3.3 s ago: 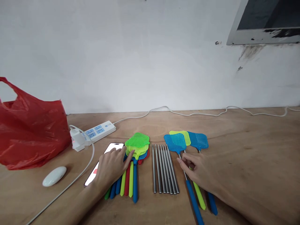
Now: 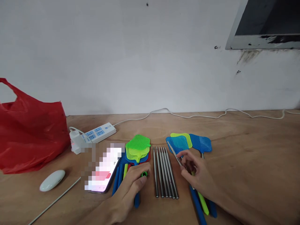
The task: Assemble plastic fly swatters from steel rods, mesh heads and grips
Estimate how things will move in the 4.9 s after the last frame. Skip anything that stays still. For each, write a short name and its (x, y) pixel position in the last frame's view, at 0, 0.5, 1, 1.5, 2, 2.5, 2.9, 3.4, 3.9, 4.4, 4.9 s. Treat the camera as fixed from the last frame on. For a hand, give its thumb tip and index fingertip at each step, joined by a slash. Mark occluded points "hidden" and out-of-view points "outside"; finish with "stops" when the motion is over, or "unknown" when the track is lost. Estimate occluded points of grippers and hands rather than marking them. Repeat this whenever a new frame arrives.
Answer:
green plastic grip: hidden hidden (149, 172) (151, 173) (151, 172) (150, 174) (154, 179) (159, 172) (172, 181) (192, 184) (191, 189)
telescopic steel rod: (179, 161) (185, 153) (185, 155) (181, 157) (182, 158) (180, 160) (179, 168) (186, 158) (192, 152) (193, 149) (187, 151)
green mesh swatter head: (138, 142) (138, 142) (138, 142) (138, 142) (138, 142) (138, 142) (138, 142) (138, 142) (138, 142) (142, 150) (142, 149)
right hand: (181, 168)/(177, 160) (187, 150)/(182, 150) (189, 148)/(186, 148) (191, 150)/(185, 153) (193, 149)/(185, 154) (186, 152)/(182, 156) (178, 167)/(175, 167) (188, 154)/(183, 159) (188, 154)/(183, 158) (190, 150)/(187, 159) (186, 154)/(182, 160)

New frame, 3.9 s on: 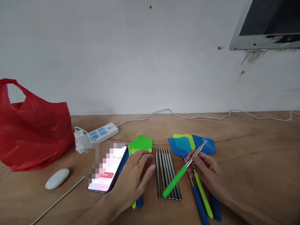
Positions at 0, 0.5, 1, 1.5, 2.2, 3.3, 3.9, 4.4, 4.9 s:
green plastic grip: (175, 182) (195, 186) (195, 192) (195, 194) (212, 199) (219, 206) (218, 207) (218, 208) (190, 204)
telescopic steel rod: (196, 154) (197, 150) (190, 153) (189, 154) (181, 160) (178, 179) (179, 180) (179, 179) (185, 166)
green mesh swatter head: (141, 142) (145, 150) (145, 149) (144, 154) (146, 158) (147, 155) (148, 155) (148, 156) (180, 129)
left hand: (154, 166)/(155, 160) (148, 160)/(148, 155) (149, 161)/(143, 152) (148, 160)/(141, 160) (149, 167)/(145, 153) (145, 154)/(142, 144) (144, 153)/(141, 140) (144, 153)/(141, 140) (139, 148)/(142, 144)
right hand: (191, 155)/(186, 160) (193, 151)/(190, 160) (189, 155)/(185, 161) (187, 154)/(181, 160) (182, 158)/(176, 154) (178, 179)/(171, 177) (177, 178)/(172, 178) (176, 176)/(170, 176) (184, 158)/(181, 161)

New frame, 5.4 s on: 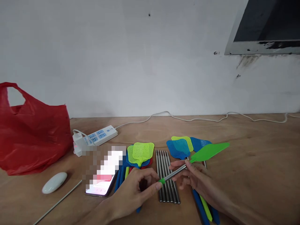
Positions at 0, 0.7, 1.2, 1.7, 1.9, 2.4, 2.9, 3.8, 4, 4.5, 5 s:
green plastic grip: (161, 181) (144, 172) (153, 179) hidden hidden hidden (138, 186) (141, 175) (141, 178) (189, 211) (191, 212)
telescopic steel rod: (176, 172) (165, 164) (172, 174) (176, 188) (171, 177) (166, 180) (158, 177) (159, 163) (160, 164) (187, 168) (183, 171)
green mesh swatter head: (210, 151) (198, 153) (208, 152) (222, 166) (225, 153) (210, 161) (193, 165) (184, 146) (186, 144) (186, 138) (178, 140)
left hand: (163, 182)/(157, 192) (150, 174)/(149, 176) (155, 182)/(154, 184) (160, 195)/(158, 203) (148, 190)/(145, 201) (154, 188)/(149, 198) (145, 188)/(142, 195) (148, 176)/(153, 171) (151, 178)/(156, 179) (143, 166)/(147, 160) (140, 164)/(136, 168)
right hand: (186, 160)/(173, 166) (190, 188)/(189, 195) (182, 171)/(183, 175) (188, 181)/(189, 190) (197, 173)/(195, 182) (180, 175)/(181, 184) (192, 157)/(189, 152) (187, 144)/(187, 149) (185, 153)/(187, 155) (185, 150)/(182, 155) (178, 158)/(180, 161)

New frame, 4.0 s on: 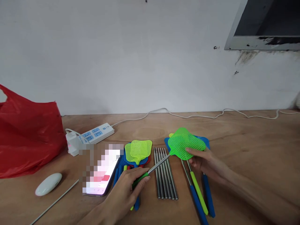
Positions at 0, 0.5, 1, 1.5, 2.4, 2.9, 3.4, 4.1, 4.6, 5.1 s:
green plastic grip: (140, 179) (190, 218) (189, 215) (193, 211) stops
telescopic steel rod: (158, 164) (186, 169) (181, 171) (184, 175) stops
green mesh swatter head: (185, 144) (185, 138) (177, 139) (176, 147) stops
lime-yellow plastic grip: (132, 207) (132, 207) (132, 207) (132, 207) (135, 186) (131, 173) (142, 177) (146, 180) (139, 179) (150, 177)
telescopic steel rod: (172, 174) (172, 174) (172, 174) (172, 174) (174, 174) (174, 174) (175, 176) (178, 175) (180, 162) (181, 161)
left hand: (150, 177)/(155, 177) (141, 166)/(145, 159) (138, 163)/(134, 167) (141, 169)/(134, 172) (145, 181)/(140, 181) (134, 160)/(130, 155) (147, 174)/(149, 178) (151, 182)/(151, 180) (142, 172)/(146, 176) (151, 181)/(151, 183)
right hand: (184, 151)/(185, 153) (184, 149)/(180, 153) (176, 156)/(178, 158) (179, 159)/(183, 163) (175, 175)/(173, 178) (175, 174)/(173, 177) (174, 174)/(176, 178) (178, 174)/(174, 171) (178, 162)/(180, 152) (189, 150)/(183, 152)

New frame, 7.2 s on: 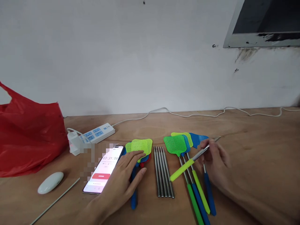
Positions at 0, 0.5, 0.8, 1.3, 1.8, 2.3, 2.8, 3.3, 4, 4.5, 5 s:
lime-yellow plastic grip: (182, 170) (178, 176) (191, 176) (186, 173) (194, 180) (206, 195) (207, 196) (209, 197) (212, 200) (150, 181) (143, 174)
telescopic steel rod: (206, 149) (198, 154) (214, 157) (190, 144) (184, 143) (172, 167) (170, 173) (172, 174) (180, 171) (176, 164) (169, 162)
lime-yellow mesh swatter head: (142, 148) (144, 156) (145, 159) (146, 159) (145, 161) (142, 154) (140, 152) (136, 153) (148, 144) (208, 149) (200, 151)
left hand: (143, 170)/(146, 157) (144, 169)/(148, 163) (144, 171)/(147, 165) (145, 172)/(142, 159) (147, 174)/(141, 164) (144, 165)/(138, 154) (142, 162)/(135, 151) (135, 154)/(131, 140) (128, 151)/(128, 138) (145, 167)/(149, 170) (147, 173)/(144, 180)
right hand: (208, 142)/(200, 149) (197, 152)/(192, 157) (211, 155)/(203, 161) (185, 158)/(179, 159) (186, 151)/(179, 160) (175, 171)/(166, 161) (174, 179)/(164, 169) (176, 179)/(164, 169) (177, 171)/(173, 172) (184, 153)/(176, 160) (188, 150)/(179, 151)

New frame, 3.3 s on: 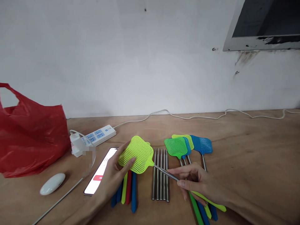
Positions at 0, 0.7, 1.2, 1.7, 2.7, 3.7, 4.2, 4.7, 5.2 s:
lime-yellow plastic grip: (210, 201) (212, 203) (150, 183) (143, 176) (138, 181) (145, 189) (121, 194) (137, 189) (128, 185)
telescopic steel rod: (172, 177) (180, 174) (177, 167) (169, 164) (158, 170) (165, 184) (161, 183) (161, 184) (157, 178)
lime-yellow mesh swatter head: (136, 155) (149, 146) (209, 152) (201, 153) (188, 155) (206, 162) (225, 156) (210, 164) (197, 168)
left hand: (135, 156)/(132, 141) (129, 153)/(129, 140) (146, 169)/(150, 172) (147, 175)/(145, 182) (147, 178)/(148, 183) (153, 192)/(147, 201) (133, 192)/(126, 205) (145, 192)/(138, 201) (137, 188)/(130, 195)
right hand: (176, 181)/(164, 171) (178, 173)/(174, 175) (185, 155)/(176, 162) (188, 152)/(180, 154) (194, 142)/(190, 134) (181, 180)/(183, 187) (202, 167)/(196, 176) (179, 178)/(180, 185) (206, 148)/(199, 144)

